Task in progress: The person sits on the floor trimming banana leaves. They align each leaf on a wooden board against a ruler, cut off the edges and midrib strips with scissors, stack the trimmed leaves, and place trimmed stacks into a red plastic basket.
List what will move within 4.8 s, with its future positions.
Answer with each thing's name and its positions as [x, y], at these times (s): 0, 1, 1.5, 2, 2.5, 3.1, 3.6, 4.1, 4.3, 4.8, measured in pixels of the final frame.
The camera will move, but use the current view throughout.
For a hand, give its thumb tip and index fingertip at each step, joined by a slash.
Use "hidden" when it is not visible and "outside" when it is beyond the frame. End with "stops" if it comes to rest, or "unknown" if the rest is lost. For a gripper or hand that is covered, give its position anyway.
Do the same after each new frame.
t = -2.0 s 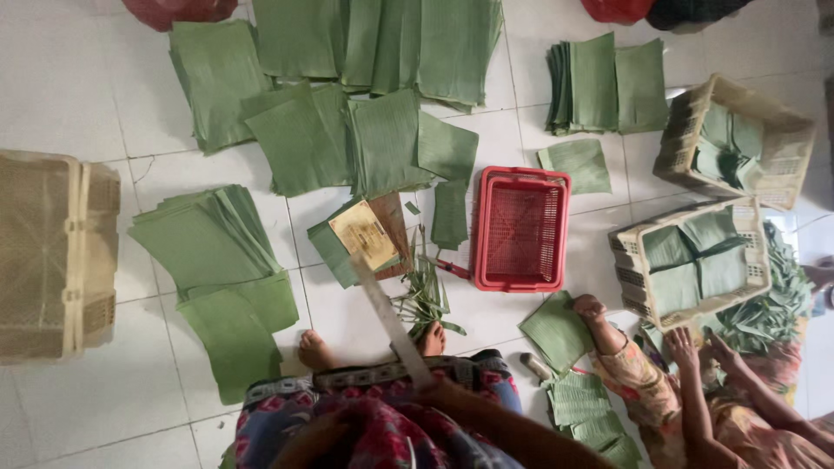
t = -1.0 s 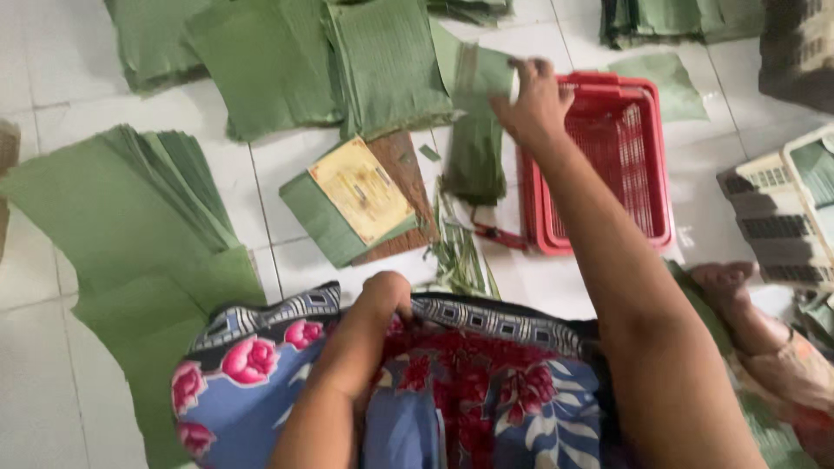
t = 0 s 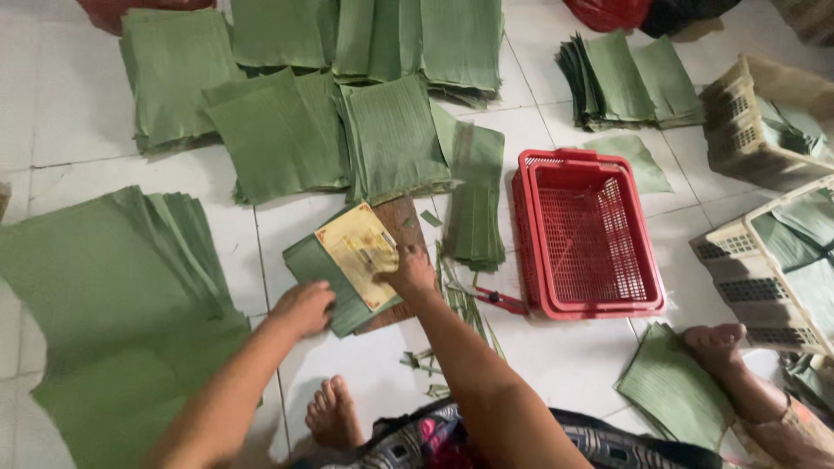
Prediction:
metal ruler: [456, 195] [456, 195] [456, 195] [456, 195] [456, 195] [459, 192] [467, 195] [402, 280] [405, 280] [406, 274]
yellow printed card: [364, 254] [386, 154] stops
square stack of banana leaves: [336, 276] [345, 258] [352, 258] [355, 255] [361, 258] stops
left hand: [335, 312]/[333, 303] [342, 281]/[351, 281] [345, 256]/[347, 256] [348, 264]/[322, 203] [363, 275]/[314, 265] [371, 290]/[396, 276] [390, 308]/[405, 281] [395, 310]/[399, 261] [405, 315]/[398, 262] [406, 315]/[399, 258]
right hand: [369, 280]/[394, 239] [374, 264]/[379, 289] [345, 300]/[341, 313] [344, 298]/[342, 302] [404, 292]/[412, 295] [450, 243]/[460, 249] [450, 250]/[452, 251] [430, 367]/[431, 365] [462, 313]/[467, 308] [484, 298]/[496, 285]

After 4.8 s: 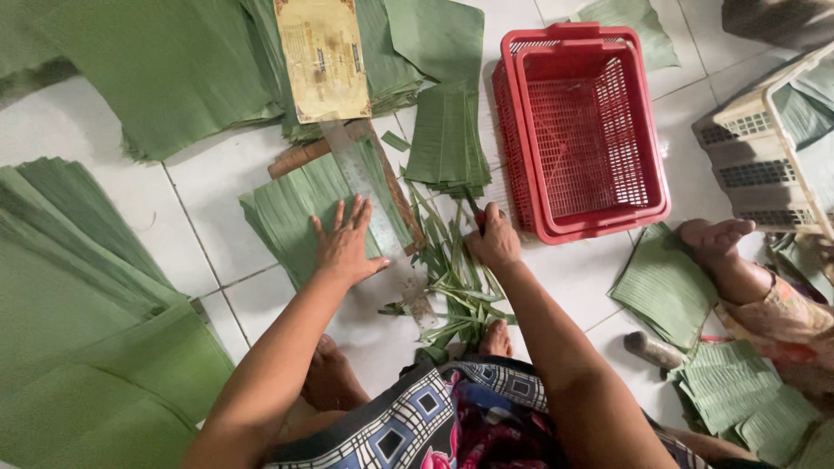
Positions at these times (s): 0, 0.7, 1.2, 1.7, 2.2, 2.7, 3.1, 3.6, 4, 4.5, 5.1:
red utility knife: [478, 216] [392, 190] [376, 180] [372, 173] [380, 191] [417, 273] [417, 229] [371, 169] [404, 242] stops
bunch of thin leaf strips: hidden hidden hidden hidden hidden [388, 196] [395, 197] [396, 193] [396, 193] [396, 193] [407, 187]
right hand: [471, 230]/[483, 214] [383, 203]/[397, 192] [370, 196]/[384, 189] [367, 187]/[381, 179] [378, 209]/[391, 198] [421, 297]/[428, 287] [415, 248]/[427, 240] [367, 183]/[382, 174] [405, 265]/[411, 257] [409, 251]/[422, 245] [401, 251]/[411, 246]

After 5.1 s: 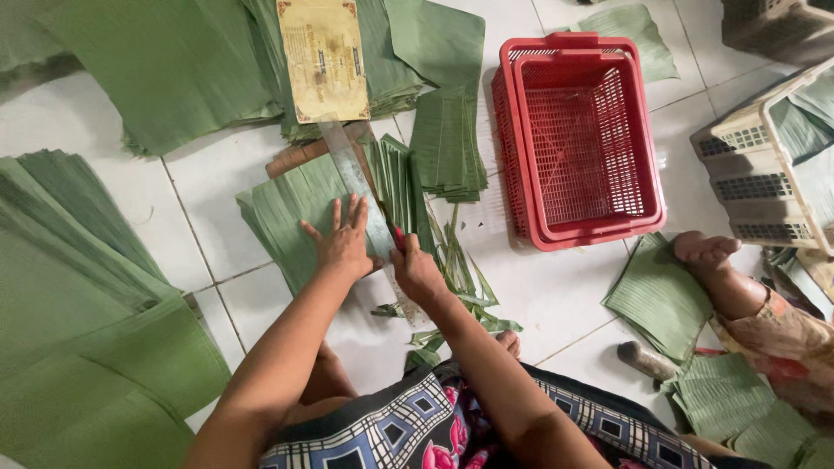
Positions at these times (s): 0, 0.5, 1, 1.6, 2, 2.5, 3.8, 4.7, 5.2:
metal ruler: [371, 224] [371, 224] [345, 233] [341, 249] stops
red utility knife: [399, 238] [418, 249] [391, 270] [386, 271] [411, 220] [418, 221] [403, 196] stops
left hand: [378, 264]/[362, 199] [381, 266]/[361, 197] [348, 258]/[318, 196] [344, 271]/[330, 221] [346, 274]/[342, 223] [345, 277]/[346, 227] [346, 280]/[347, 227] [345, 279]/[346, 228] [345, 280]/[328, 216]
right hand: [395, 252]/[406, 247] [404, 272]/[418, 262] [387, 299]/[384, 282] [380, 293]/[383, 280] [389, 242]/[403, 238] [401, 231]/[405, 243] [374, 215]/[399, 214] stops

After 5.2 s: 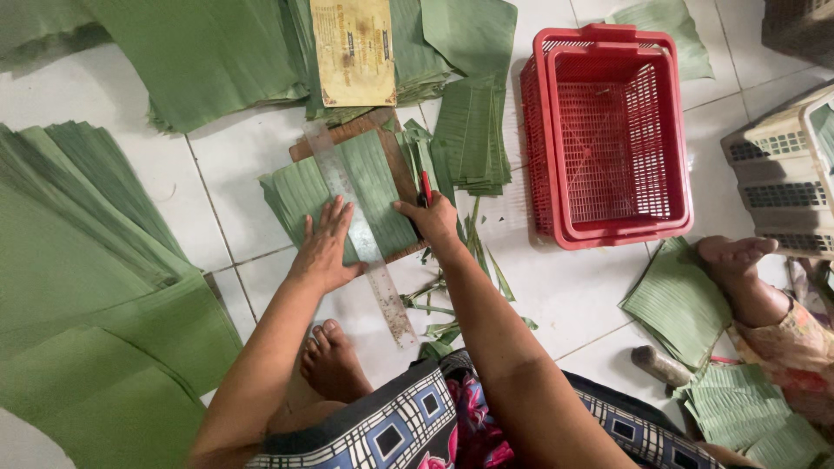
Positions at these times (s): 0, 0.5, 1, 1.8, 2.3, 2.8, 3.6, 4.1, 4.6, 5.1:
red utility knife: [425, 186] [426, 185] [426, 186] [426, 185] [403, 168] [354, 179] [367, 214] [393, 275] [402, 293] [366, 200]
left hand: [362, 268]/[349, 203] [363, 272]/[365, 215] [362, 272]/[365, 216] [360, 269]/[348, 203] stops
right hand: [394, 206]/[419, 203] [394, 206]/[419, 203] [394, 206]/[419, 203] [394, 205]/[419, 202] [397, 185]/[409, 181] [350, 193]/[367, 187] [366, 227]/[381, 219] [395, 292]/[407, 286] [403, 309]/[415, 304] [365, 210]/[380, 204]

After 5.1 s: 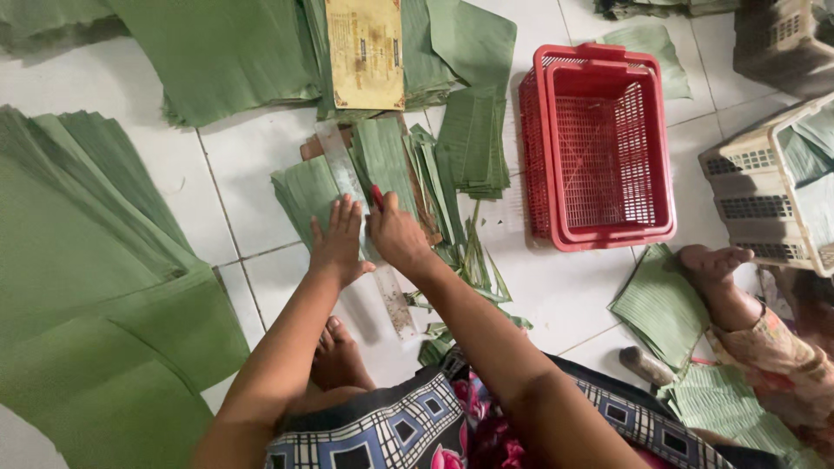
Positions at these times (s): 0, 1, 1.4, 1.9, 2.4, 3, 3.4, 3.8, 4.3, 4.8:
red utility knife: [378, 197] [383, 233] [431, 306] [451, 286] [470, 266] stops
narrow rectangular stack of banana leaves: [387, 176] [387, 176] [387, 176] [387, 176] [386, 180] [384, 175] [401, 179] [623, 171] [589, 206] [598, 208]
left hand: [373, 268]/[355, 201] [369, 268]/[354, 201] [371, 269]/[354, 201] [372, 268]/[355, 199] [373, 269]/[356, 200] [371, 269]/[354, 202] [366, 268]/[352, 202] [360, 270]/[347, 203] [352, 273]/[339, 206] [352, 273]/[339, 205]
right hand: [373, 208]/[387, 203] [379, 244]/[392, 242] [431, 323]/[433, 310] [428, 210]/[442, 207] [375, 211]/[414, 191] [392, 207]/[407, 182] [417, 214]/[420, 187] [616, 175]/[620, 157] [586, 189]/[587, 190] [582, 206]/[573, 184]

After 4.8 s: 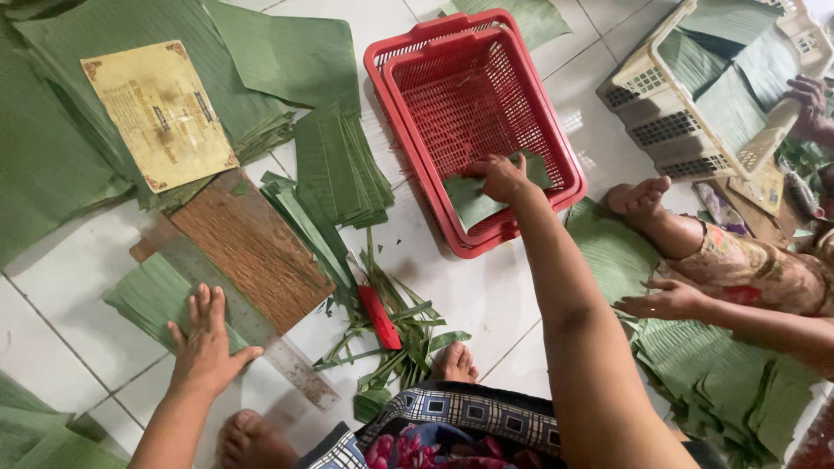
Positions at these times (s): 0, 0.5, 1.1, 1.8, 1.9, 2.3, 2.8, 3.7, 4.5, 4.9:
metal ruler: [240, 313] [240, 313] [311, 218] [303, 218] [303, 218] [303, 218] [303, 218] [318, 215] [221, 309] [234, 310]
square stack of banana leaves: [175, 310] [175, 310] [175, 310] [187, 299] [186, 298] [190, 296] [240, 254] [241, 264] stops
left hand: [259, 350]/[215, 287] [266, 347]/[220, 284] [272, 348]/[217, 278] [265, 338]/[208, 288] [262, 340]/[209, 290] [254, 335]/[223, 286] [298, 290]/[286, 243] [214, 302]/[164, 271] [268, 299]/[243, 256] [276, 300]/[261, 260]
right hand: [484, 191]/[469, 169] [336, 239]/[341, 210] [333, 276]/[337, 245] [236, 315]/[254, 297] [239, 316]/[253, 295] [250, 307]/[253, 294] [296, 264]/[301, 249] [384, 253]/[388, 254] [294, 342]/[306, 351] [324, 317]/[337, 310]

